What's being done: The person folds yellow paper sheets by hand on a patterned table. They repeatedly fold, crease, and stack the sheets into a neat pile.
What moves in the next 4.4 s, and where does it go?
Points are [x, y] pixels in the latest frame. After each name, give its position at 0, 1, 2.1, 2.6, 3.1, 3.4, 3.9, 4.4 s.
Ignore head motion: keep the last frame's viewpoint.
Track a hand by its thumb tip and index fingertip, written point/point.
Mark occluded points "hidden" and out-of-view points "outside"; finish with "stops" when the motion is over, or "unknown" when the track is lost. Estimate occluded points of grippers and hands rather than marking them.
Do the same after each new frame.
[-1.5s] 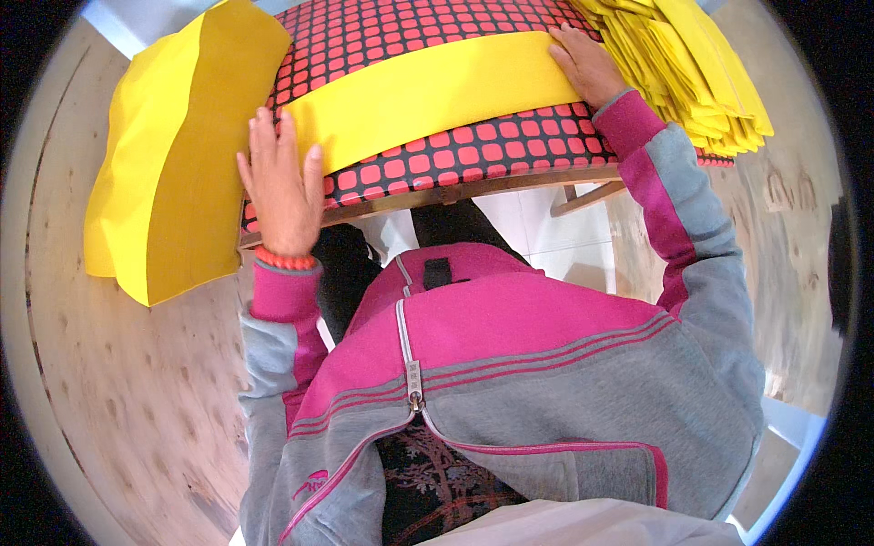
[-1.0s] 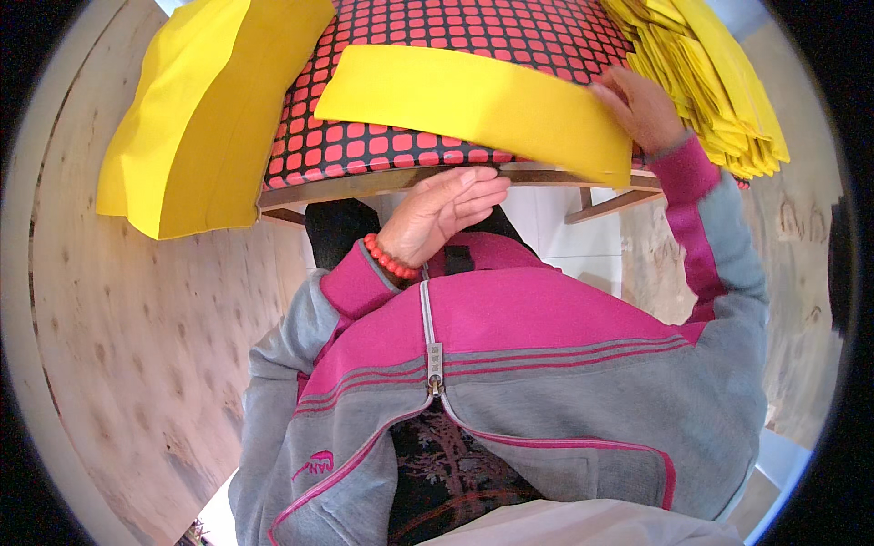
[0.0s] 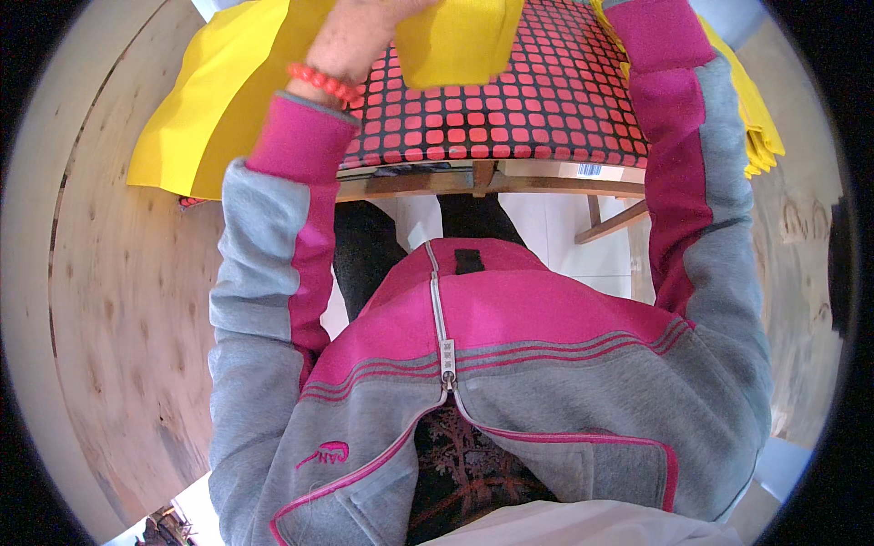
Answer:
folded yellow paper strip: [457, 34] [478, 84] [460, 146] [436, 149] [445, 139] [440, 119] outside [704, 10]
left hand: [437, 1]/outside [463, 82]/[481, 90] [422, 175]/[451, 168] [395, 189]/[422, 183] [402, 219]/[431, 210] [383, 212]/[391, 197] outside outside
right hand: outside [519, 28]/[484, 63] [504, 82]/[473, 95] [444, 28]/[442, 34] [463, 27]/[456, 35] [487, 8]/[483, 15] unknown

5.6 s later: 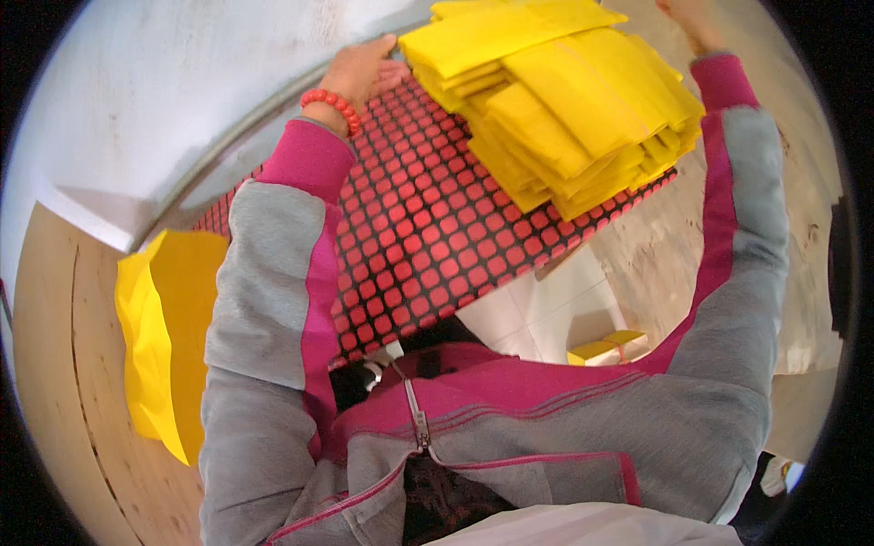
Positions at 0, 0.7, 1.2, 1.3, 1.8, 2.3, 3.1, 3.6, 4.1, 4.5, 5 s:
large thin yellow paper sheets: [143, 341] [143, 341] [143, 341] [143, 341] [143, 341] [143, 341] [169, 351] [165, 363] [167, 361] [167, 366] [170, 370]
left hand: [396, 39]/[399, 51] [262, 369]/[267, 357] [284, 429]/[287, 422] [284, 434]/[288, 428] [248, 453]/[248, 447] [175, 459]/[170, 447] [165, 430]/[166, 414] [177, 443]/[172, 431] [171, 429]/[166, 427] [177, 441]/[175, 434] [171, 435]/[171, 431]
right hand: outside [431, 366]/[433, 365] [339, 343]/[334, 328] [336, 330]/[327, 314] [390, 278]/[376, 275] [364, 368]/[363, 362] [189, 422]/[179, 424] [180, 421]/[174, 418] stops

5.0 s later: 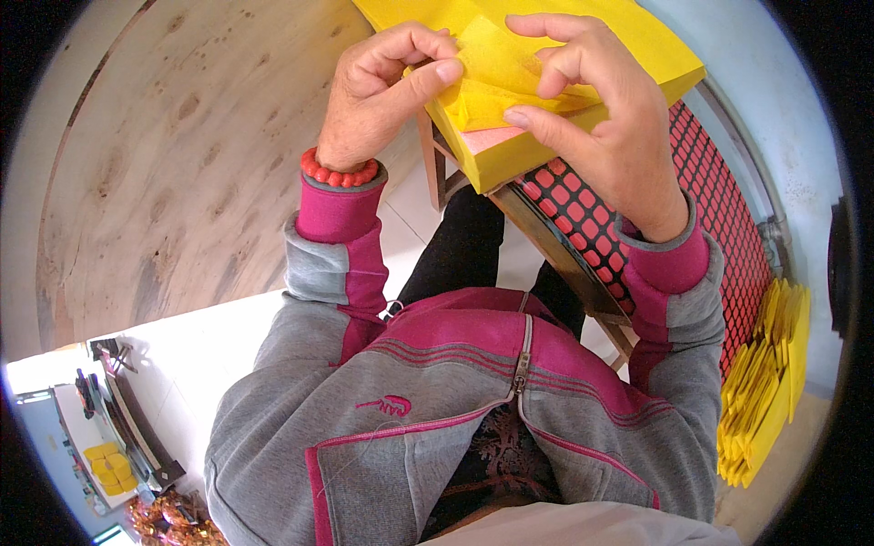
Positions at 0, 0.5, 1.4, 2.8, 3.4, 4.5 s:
left hand: [450, 69]/[455, 68] [442, 76]/[449, 67] [441, 67]/[444, 59] [460, 96]/[460, 73] [460, 80]/[458, 67] [431, 94]/[456, 83]
right hand: [530, 104]/[548, 86] [524, 104]/[529, 91] [522, 105]/[530, 93] [515, 104]/[530, 86] [525, 93]/[542, 76] [522, 104]/[533, 89]

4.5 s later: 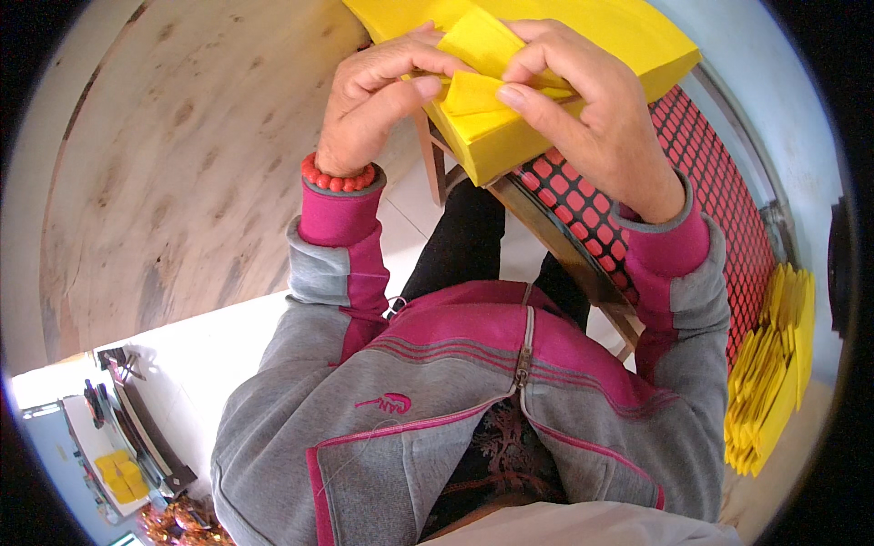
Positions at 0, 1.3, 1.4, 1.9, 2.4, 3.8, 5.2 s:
large thin yellow paper sheets: [498, 35] [525, 44] [527, 38] [516, 35] [502, 42] stops
left hand: [424, 88]/[448, 76] [438, 64]/[470, 63] [438, 66]/[471, 66] [437, 68]/[475, 71] [421, 80]/[470, 73] [427, 59]/[430, 50] [439, 75]/[446, 64]
right hand: [515, 94]/[525, 79] [578, 220]/[592, 211] [572, 231]/[585, 220] [569, 189]/[577, 166] [530, 127]/[528, 91] [525, 102]/[526, 86] [518, 104]/[536, 82]

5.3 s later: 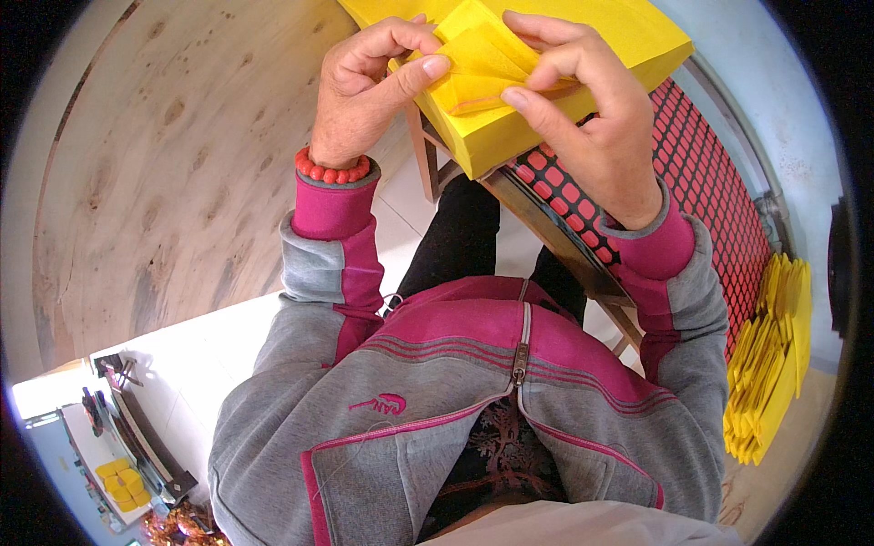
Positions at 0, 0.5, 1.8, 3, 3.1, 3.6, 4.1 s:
left hand: [433, 66]/[439, 54] [401, 67]/[410, 58] [404, 86]/[429, 64] [431, 65]/[435, 63] [433, 62]/[437, 59] [422, 59]/[437, 51] [425, 86]/[434, 56]
right hand: [511, 96]/[533, 77] [515, 94]/[519, 81] [515, 94]/[520, 80] [523, 92]/[534, 68] [507, 80]/[529, 53] [517, 97]/[528, 76] [513, 92]/[521, 64]

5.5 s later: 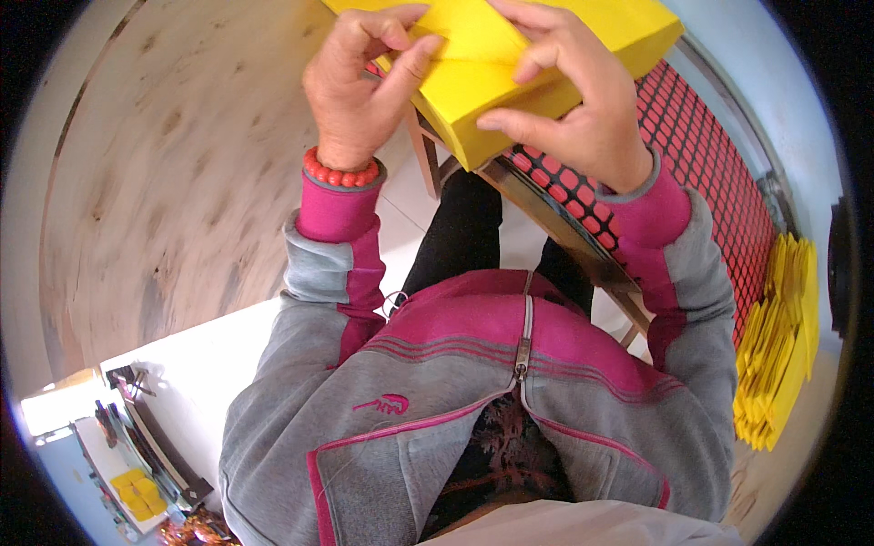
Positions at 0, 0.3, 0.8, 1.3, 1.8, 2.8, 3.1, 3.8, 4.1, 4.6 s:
large thin yellow paper sheets: [481, 27] [434, 73] [450, 58] [502, 9] outside [480, 3] [473, 11] [477, 14] [472, 15] [471, 21]
left hand: [415, 42]/[404, 34] [382, 44]/[396, 25] [374, 45]/[404, 32] [425, 63]/[455, 62] [419, 53]/[449, 56] [407, 71]/[441, 53] [430, 56]/[435, 50] [409, 83]/[437, 54] [419, 69]/[434, 54] [411, 44]/[413, 36]
right hand: [489, 117]/[530, 75] [589, 172]/[597, 144] [564, 213]/[574, 196] [570, 209]/[585, 195] [536, 254]/[543, 248] [492, 87]/[500, 69] [495, 82]/[507, 57] [492, 81]/[499, 62] stops

